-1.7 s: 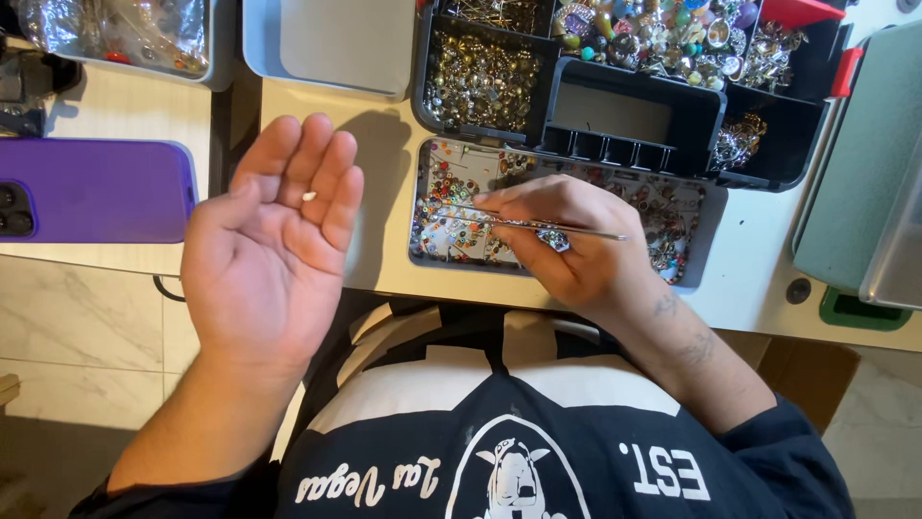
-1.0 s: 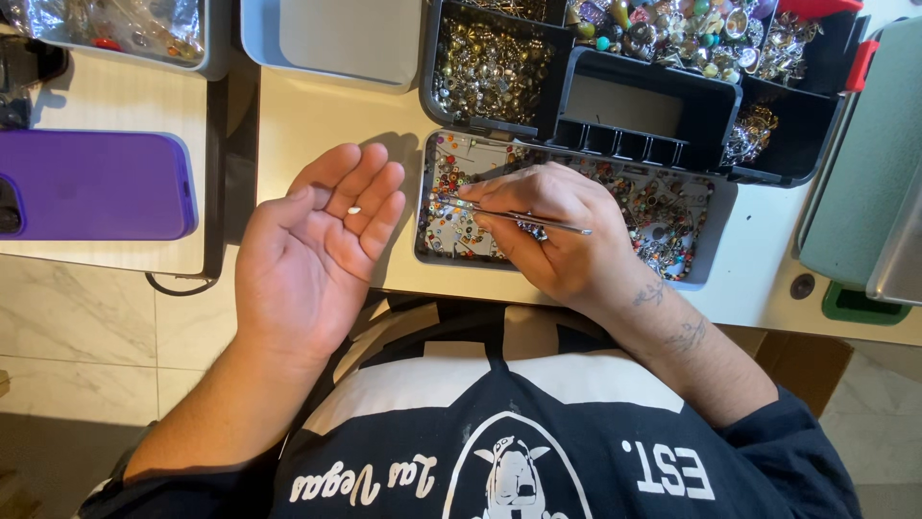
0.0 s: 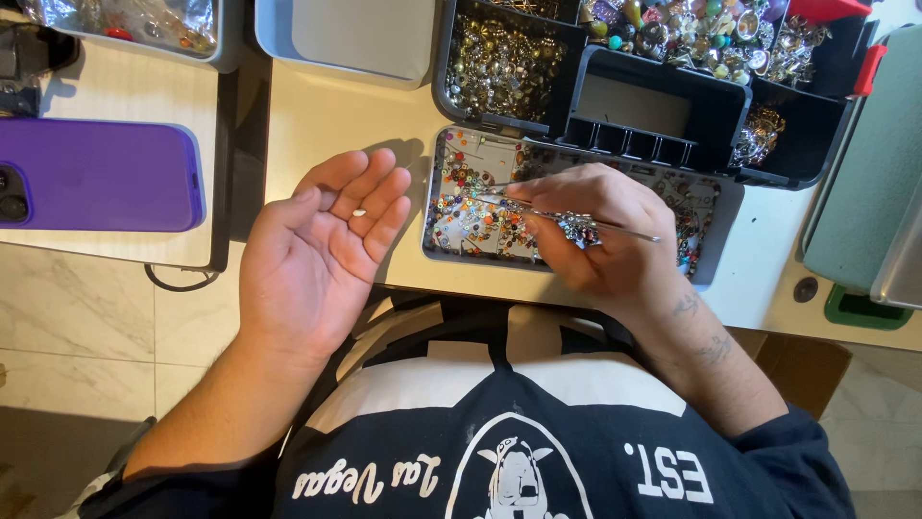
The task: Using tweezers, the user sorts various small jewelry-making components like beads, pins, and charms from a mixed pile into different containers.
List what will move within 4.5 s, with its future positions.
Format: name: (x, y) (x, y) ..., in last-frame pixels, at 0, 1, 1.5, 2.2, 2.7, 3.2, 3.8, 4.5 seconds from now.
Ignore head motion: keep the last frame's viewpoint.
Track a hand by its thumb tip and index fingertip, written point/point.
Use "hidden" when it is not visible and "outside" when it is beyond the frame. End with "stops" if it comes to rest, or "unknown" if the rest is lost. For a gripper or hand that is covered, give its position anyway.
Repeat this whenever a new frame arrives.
metal tweezers: (565, 216) (527, 218) (550, 234) (533, 216) (569, 210) (537, 214) (531, 195) (547, 196)
white teardrop stud: (359, 213) (367, 213) (383, 222) (360, 223) (370, 236) (364, 232) (358, 227) (354, 226)
white teardrop stud: hidden hidden (415, 197) (369, 214) (381, 227) (376, 222) (368, 217) (364, 216)
left hand: (322, 195)/(359, 161) (330, 193)/(367, 169) (349, 203)/(397, 172) (334, 194)/(374, 161) (343, 211)/(390, 179) (336, 204)/(380, 173) (330, 199)/(371, 169) (326, 200)/(366, 170)
right hand: (530, 214)/(539, 206) (500, 212)/(503, 208) (507, 236)/(526, 221) (508, 220)/(508, 204) (530, 213)/(541, 202) (515, 214)/(523, 208) (496, 201)/(503, 191) (519, 197)/(524, 182)

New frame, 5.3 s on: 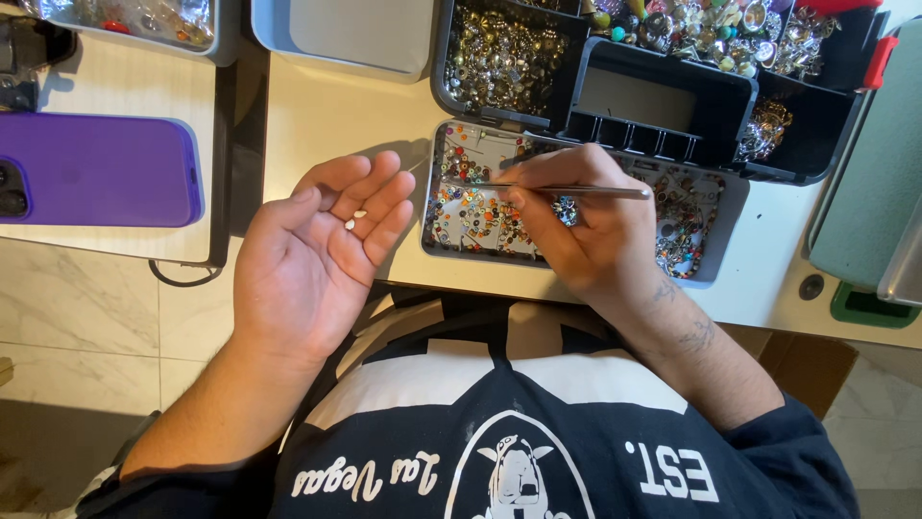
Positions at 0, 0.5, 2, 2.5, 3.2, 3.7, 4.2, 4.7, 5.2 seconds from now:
metal tweezers: (545, 189) (608, 248) (590, 254) (570, 258) (523, 259) (536, 250) (569, 237) (568, 238) (582, 224)
white teardrop stud: (350, 223) (418, 255) hidden (374, 199) (368, 204) (371, 203) (375, 200) (351, 191) (331, 190)
white teardrop stud: (360, 213) (431, 246) hidden (383, 189) (377, 195) (379, 193) (382, 191) (359, 180) (337, 179)
small silver crystal stud: hidden (461, 210) hidden (389, 179) (382, 186) (385, 185) (388, 182) (365, 171) (342, 169)
left hand: (320, 195)/(360, 168) (397, 223)/(459, 191) (361, 187)/(360, 136) (357, 169)/(393, 140) (345, 176)/(385, 151) (346, 173)/(390, 153) (349, 170)/(393, 153) (321, 161)/(363, 135) (294, 158)/(335, 130)
right hand: (517, 190)/(520, 178) (563, 250)/(580, 234) (555, 252)/(570, 251) (550, 259)/(549, 254) (504, 263)/(501, 257) (508, 252)/(514, 246) (534, 231)/(552, 225) (534, 237)/(552, 227) (540, 223)/(548, 212)

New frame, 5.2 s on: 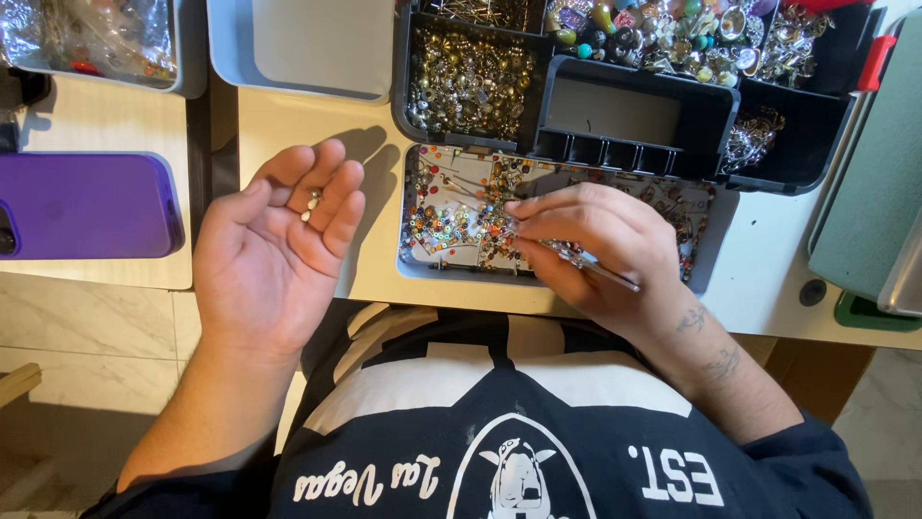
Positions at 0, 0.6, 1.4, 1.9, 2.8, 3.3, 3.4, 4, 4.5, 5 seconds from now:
metal tweezers: (555, 247) (508, 226) (506, 233) (505, 229) (514, 217) (513, 220) (527, 228) (630, 230) (607, 240) (627, 256)
white teardrop stud: (305, 216) (315, 220) (318, 229) (319, 230) (322, 229) (320, 233) (322, 234) (354, 240) hidden hidden
white teardrop stud: (311, 205) (323, 209) (326, 217) (326, 219) (329, 216) (327, 221) (330, 222) (363, 228) hidden hidden
small silver crystal stud: (316, 195) (327, 199) (332, 207) (332, 208) (334, 207) (332, 212) (334, 213) (368, 218) hidden hidden
round silver crystal stud: hidden hidden hidden hidden (332, 199) (330, 205) (333, 206) (371, 211) hidden hidden
left hand: (266, 188)/(306, 157) (278, 191)/(319, 164) (284, 201)/(328, 175) (286, 202)/(327, 180) (294, 203)/(334, 161) (292, 208)/(332, 169) (294, 211)/(336, 171) (348, 218)/(372, 170) (342, 221)/(342, 170) (351, 216)/(351, 168)
right hand: (513, 246)/(519, 236) (480, 229)/(493, 223) (476, 231)/(490, 227) (470, 232)/(486, 224) (481, 224)/(503, 217) (479, 222)/(501, 220) (496, 226)/(518, 229) (602, 228)/(631, 232) (574, 225)/(598, 238) (595, 242)/(615, 250)

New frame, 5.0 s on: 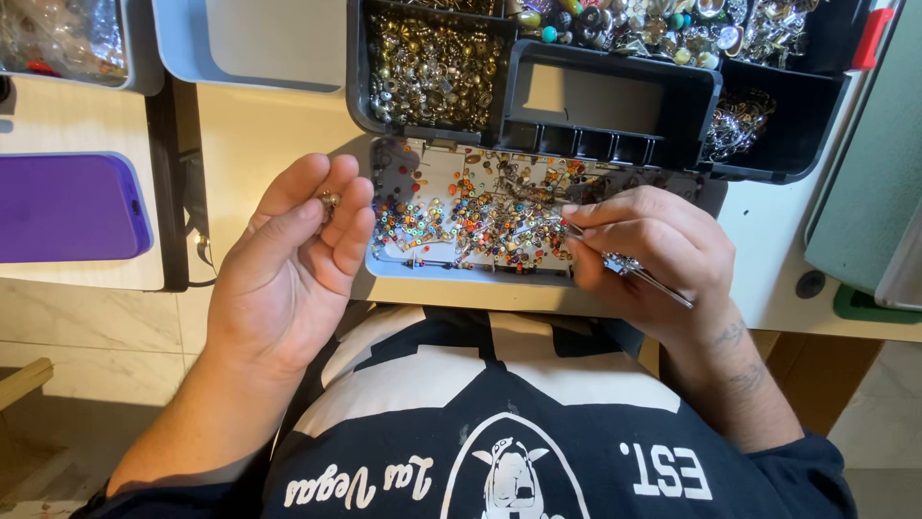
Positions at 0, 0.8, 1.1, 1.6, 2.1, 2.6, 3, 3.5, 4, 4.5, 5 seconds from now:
metal tweezers: (605, 251) (604, 264) (602, 266) (592, 267) (597, 261) (585, 271) (585, 277) (583, 277) (574, 292) (584, 298) (619, 253)
white teardrop stud: hidden hidden (325, 225) (324, 226) (323, 227) (325, 229) (326, 228) (329, 226) (336, 227) (344, 231) (357, 223)
white teardrop stud: hidden hidden hidden hidden (330, 217) (330, 220) (332, 220) (335, 218) (343, 219) (354, 222) (366, 214)
small silver crystal stud: hidden hidden hidden hidden hidden hidden hidden hidden (348, 210) (359, 214) (371, 206)
round silver crystal stud: hidden hidden hidden hidden hidden hidden hidden hidden (332, 200) (340, 200) (353, 193)
left hand: (322, 213)/(319, 164) (332, 209)/(331, 164) (321, 206)/(328, 168) (321, 206)/(331, 157) (313, 198)/(331, 158) (310, 193)/(335, 154) (311, 200)/(337, 155) (310, 199)/(340, 157) (314, 198)/(353, 158) (310, 202)/(364, 157) (321, 199)/(380, 154)
right hand: (572, 237)/(592, 246) (564, 255)/(582, 253) (557, 252)/(577, 254) (551, 260)/(567, 254) (551, 253)/(573, 249) (545, 265)/(561, 261) (546, 269)/(561, 266) (544, 278)/(555, 272) (557, 299)/(561, 294) (568, 311)/(562, 303) (599, 264)/(607, 263)

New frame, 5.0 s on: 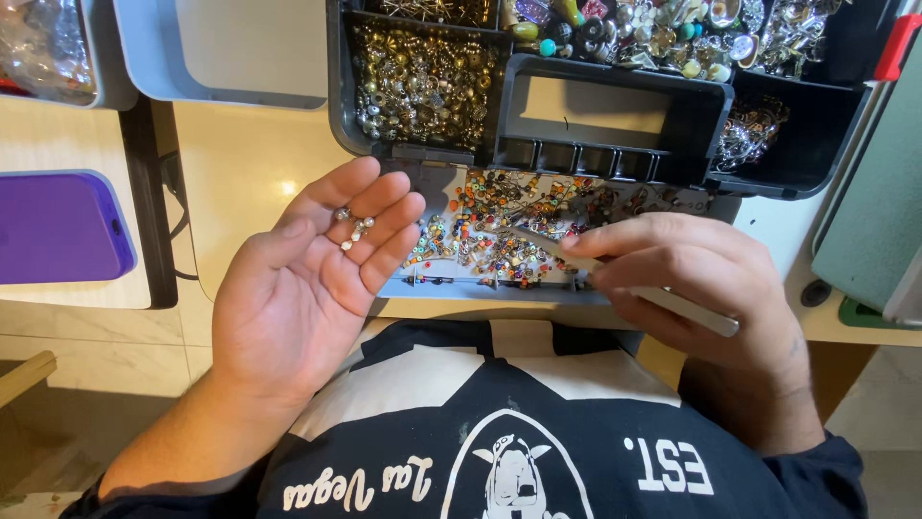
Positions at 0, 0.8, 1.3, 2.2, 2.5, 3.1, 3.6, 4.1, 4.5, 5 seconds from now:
metal tweezers: (619, 278) (579, 311) (645, 313) (664, 299) (668, 318) (635, 337) (699, 285) (609, 296) (658, 261) (620, 283)
white teardrop stud: (346, 245) (343, 243) (341, 241) (352, 257) (414, 271) (439, 283) (410, 277) (386, 267) (385, 270) (378, 271)
white teardrop stud: (356, 235) (353, 234) (351, 231) (363, 248) (426, 263) (451, 275) (419, 270) (395, 258) (394, 261) (388, 262)
small silver crystal stud: (360, 226) (359, 225) (356, 222) (367, 239) hidden hidden hidden hidden hidden (391, 253)
round silver crystal stud: (341, 213) (340, 212) (338, 208) (351, 227) (424, 246) hidden hidden hidden hidden (379, 244)
gold crystal stud: hidden hidden hidden hidden (520, 252) (499, 269) (443, 254) (426, 232) (423, 235) (415, 238)
left hand: (307, 223)/(369, 170) (305, 223)/(365, 168) (300, 220)/(360, 163) (318, 231)/(375, 189) (401, 237)/(461, 205) (442, 257)/(490, 224) (409, 257)/(447, 224) (391, 254)/(419, 196) (385, 257)/(418, 198) (364, 250)/(406, 202)
right hand: (599, 288)/(607, 288) (544, 320)/(558, 302) (596, 312)/(619, 303) (620, 286)/(641, 287) (637, 310)/(664, 316) (605, 345)/(629, 334) (642, 278)/(684, 274) (572, 305)/(601, 294) (611, 241)/(646, 252) (587, 289)/(607, 281)

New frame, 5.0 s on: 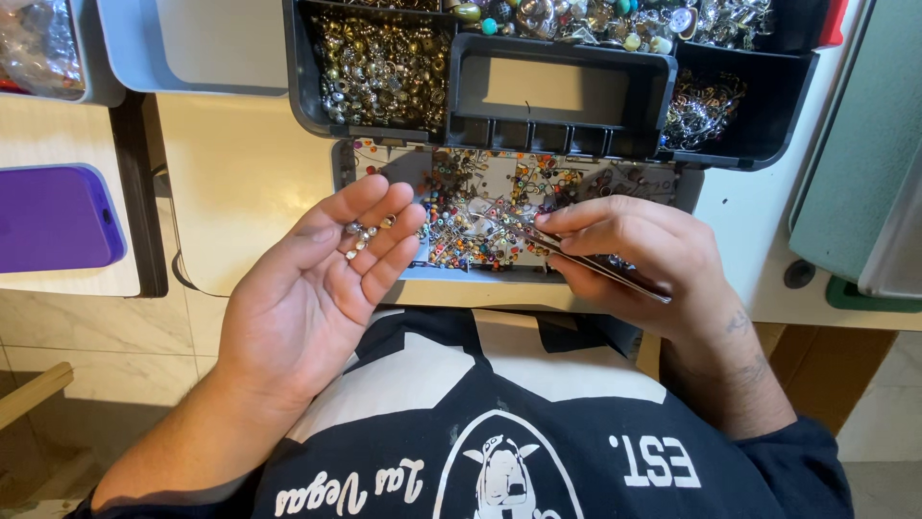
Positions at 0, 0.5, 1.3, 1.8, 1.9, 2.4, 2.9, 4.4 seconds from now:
metal tweezers: (585, 259) (603, 242) (633, 263) (647, 261) (644, 262) (642, 255) (656, 257) (587, 275)
white teardrop stud: (350, 254) (349, 252) (352, 254) (351, 254) (352, 254) (352, 253) (326, 255) (317, 247)
white teardrop stud: (360, 245) (358, 244) (361, 246) (361, 247) (362, 247) (360, 245) (334, 245) (325, 237)
small silver crystal stud: (363, 236) (362, 235) (365, 238) (363, 239) (365, 239) (363, 239) (337, 238) (329, 229)
round silver crystal stud: (351, 228) (351, 227) (353, 228) (351, 230) (352, 229) (351, 229) (325, 227) (316, 221)
gold crystal stud: (386, 222) (385, 221) (387, 227) (383, 229) (384, 229) (385, 227) (358, 225) (347, 214)
left hand: (335, 232)/(378, 188) (332, 226)/(375, 186) (322, 228)/(375, 197) (318, 230)/(370, 199) (319, 229)/(371, 198) (317, 228)/(372, 196) (287, 232)/(342, 194) (279, 226)/(335, 180)
right hand: (555, 268)/(572, 257) (576, 242)/(596, 235) (594, 268)/(611, 268) (611, 263)/(625, 258) (609, 261)/(620, 262) (601, 256)/(625, 260) (611, 243)/(636, 259) (544, 276)/(562, 278)

